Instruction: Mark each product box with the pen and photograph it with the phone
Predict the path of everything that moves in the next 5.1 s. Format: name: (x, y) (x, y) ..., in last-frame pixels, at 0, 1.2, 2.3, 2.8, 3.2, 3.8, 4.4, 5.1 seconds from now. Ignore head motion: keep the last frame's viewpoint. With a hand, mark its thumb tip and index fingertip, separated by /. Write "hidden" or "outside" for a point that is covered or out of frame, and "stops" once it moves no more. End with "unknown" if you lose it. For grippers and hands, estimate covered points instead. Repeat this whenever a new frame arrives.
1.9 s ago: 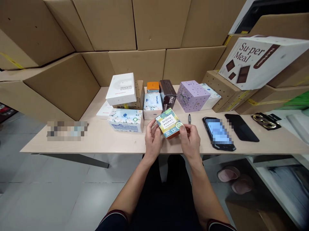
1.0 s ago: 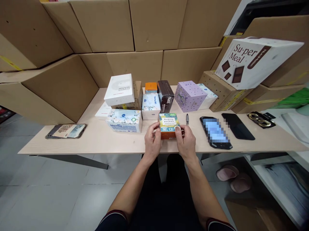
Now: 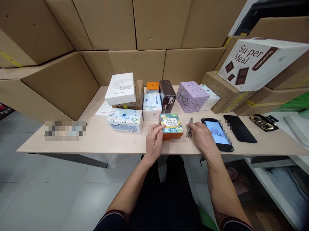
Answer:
small orange box with colorful top: (171, 126) (170, 125) (172, 126) (172, 126) (172, 126) (172, 124) (166, 122) (166, 122)
pen: (190, 126) (188, 112) (185, 128) (182, 131) stops
rugged black phone: (218, 134) (218, 134) (218, 134) (214, 129) (215, 131) (197, 127) (185, 129) (185, 129)
left hand: (161, 130)/(166, 126) (163, 130)/(167, 127) (163, 130)/(167, 127) (163, 130)/(167, 127) (163, 130)/(167, 127) (175, 139)/(178, 130) (176, 136)/(174, 124) (177, 138)/(174, 124)
right hand: (193, 129)/(187, 127) (178, 112)/(177, 117) (190, 130)/(181, 120) (198, 129)/(205, 120) (206, 136)/(225, 129) (191, 136)/(209, 121) (181, 138)/(195, 122) (181, 138)/(195, 121)

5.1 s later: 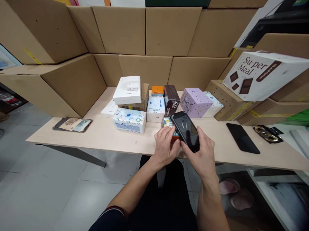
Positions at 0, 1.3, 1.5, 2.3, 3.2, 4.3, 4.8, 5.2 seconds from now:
small orange box with colorful top: (168, 124) (173, 127) (174, 127) (173, 128) (159, 95) (159, 99) stops
rugged black phone: (186, 132) (225, 138) (220, 137) (224, 139) stops
purple dotted box: (196, 102) (196, 102) (196, 102) (196, 102) (196, 102) (206, 115) (169, 131) (169, 130)
left hand: (178, 141)/(177, 127) (179, 143)/(178, 130) (179, 143)/(178, 130) (165, 136)/(164, 126) (154, 135)/(157, 129) (155, 135)/(158, 129) (148, 138)/(143, 126) (148, 138)/(149, 126)
right hand: (182, 142)/(197, 126) (218, 141)/(233, 137) (214, 141)/(229, 135) (166, 139)/(174, 127) (151, 103)/(161, 93) (219, 125)/(232, 114) (182, 140)/(187, 123) (186, 132)/(187, 119)

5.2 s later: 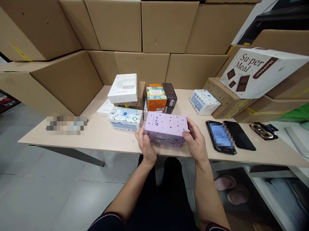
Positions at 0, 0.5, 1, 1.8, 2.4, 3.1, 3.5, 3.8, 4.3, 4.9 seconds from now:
pen: (180, 131) (180, 131) (180, 131) hidden hidden hidden hidden (211, 120) (212, 105) (209, 105)
purple dotted box: (166, 129) (168, 133) (167, 136) (170, 129) (169, 127) stops
left hand: (144, 137)/(145, 124) (146, 143)/(145, 135) (146, 140)/(145, 133) (152, 141)/(147, 125) (153, 140)/(143, 127) (154, 141)/(153, 128) stops
right hand: (183, 131)/(185, 118) (184, 141)/(191, 129) (189, 142)/(189, 138) (188, 142)/(194, 133) (185, 142)/(190, 133) (189, 131)/(190, 126) (183, 133)/(182, 133) (205, 122)/(205, 118) (189, 103)/(186, 105) (183, 108)/(182, 115)

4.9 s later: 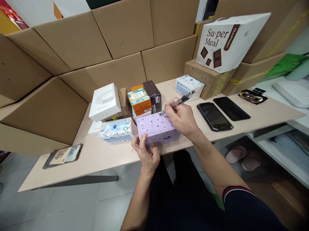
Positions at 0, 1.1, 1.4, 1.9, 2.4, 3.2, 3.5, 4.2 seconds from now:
pen: (178, 103) (185, 114) (177, 112) (176, 118) stops
rugged black phone: (214, 116) (214, 116) (214, 116) (209, 112) (207, 115) (177, 133) (176, 135) (172, 135)
purple dotted box: (158, 128) (159, 127) (160, 126) (160, 125) (160, 126) (148, 131) stops
left hand: (151, 144)/(146, 133) (157, 140)/(145, 133) (157, 139)/(147, 131) (157, 140)/(146, 131) (154, 143)/(144, 137) (172, 138)/(163, 123) (171, 137)/(161, 125) (166, 136)/(157, 124)
right hand: (165, 105)/(167, 111) (183, 114)/(177, 108) (181, 122)/(174, 118) (199, 121)/(210, 109) (204, 124)/(215, 113) (175, 144)/(186, 129) (173, 150)/(184, 130) (170, 149)/(182, 133)

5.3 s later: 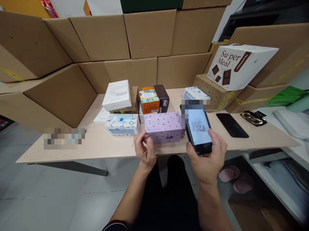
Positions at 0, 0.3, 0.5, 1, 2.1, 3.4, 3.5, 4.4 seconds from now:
rugged black phone: (198, 128) (209, 126) (206, 128) (209, 125) (210, 126) stops
purple dotted box: (164, 127) (165, 127) (165, 127) (165, 127) (152, 139) (117, 134) stops
white and blue tissue pack: (195, 96) (195, 96) (195, 96) (195, 96) (195, 96) (192, 97) (193, 98) (166, 130)
left hand: (149, 140)/(145, 131) (146, 137)/(144, 127) (147, 136)/(142, 125) (156, 134)/(145, 117) (142, 155)/(132, 134) (153, 161)/(159, 157) (161, 156)/(167, 152) (155, 139)/(148, 126)
right hand: (187, 142)/(209, 129) (201, 135)/(217, 126) (200, 135)/(214, 126) (202, 132)/(213, 126) (208, 130)/(214, 128) (191, 105)/(200, 98) (193, 104)/(202, 97) (182, 132)/(182, 120)

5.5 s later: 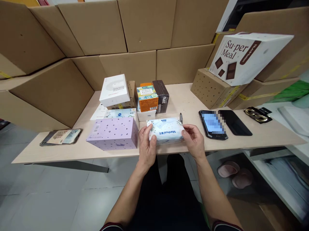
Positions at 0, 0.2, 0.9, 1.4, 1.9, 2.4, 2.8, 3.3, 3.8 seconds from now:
pen: (181, 119) (181, 119) (199, 121) (184, 120) (186, 120) (185, 119) (200, 121) (187, 131) (184, 132)
left hand: (154, 136)/(152, 125) (155, 136)/(155, 127) (172, 138)/(171, 126) (174, 138)/(169, 126) (174, 137)/(168, 126) (174, 137)/(168, 126) (174, 137)/(168, 126) (170, 138)/(174, 135) (173, 150)/(178, 146)
right hand: (182, 130)/(182, 127) (188, 125)/(184, 123) (194, 120)/(193, 120) (173, 117)/(175, 119) (175, 118)/(173, 122) (174, 118)/(173, 123) (194, 115)/(190, 116) (188, 130)/(182, 123) (201, 129)/(219, 121)

